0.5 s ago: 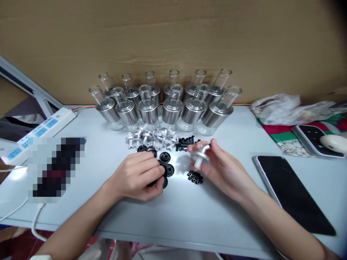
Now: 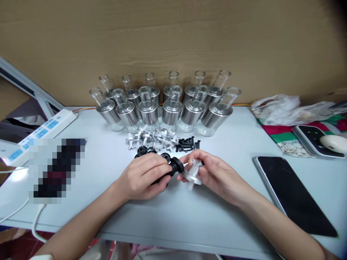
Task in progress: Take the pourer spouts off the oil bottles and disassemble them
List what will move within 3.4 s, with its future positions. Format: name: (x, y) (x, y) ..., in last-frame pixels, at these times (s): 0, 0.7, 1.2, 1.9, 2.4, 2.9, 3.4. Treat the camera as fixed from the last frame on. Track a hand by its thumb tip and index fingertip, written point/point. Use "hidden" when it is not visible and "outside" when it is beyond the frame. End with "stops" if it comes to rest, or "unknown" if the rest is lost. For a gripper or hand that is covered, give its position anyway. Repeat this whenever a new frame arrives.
silver pourer spout: (194, 176) (193, 176) (192, 174) (193, 170) (194, 172) (188, 161) (185, 173)
black round stopper: (176, 166) (174, 167) (173, 167) (175, 169) (176, 171) (178, 174) (177, 182)
left hand: (169, 175)/(173, 173) (171, 172)/(176, 160) (168, 169)/(175, 163) (169, 172)/(178, 163) (168, 171)/(176, 165) (170, 173)/(178, 168) (172, 183)/(186, 168)
right hand: (204, 155)/(191, 164) (205, 161)/(190, 167) (203, 157)/(191, 164) (202, 151)/(193, 160) (205, 150)/(194, 162) (203, 150)/(192, 155) (196, 161)/(185, 163)

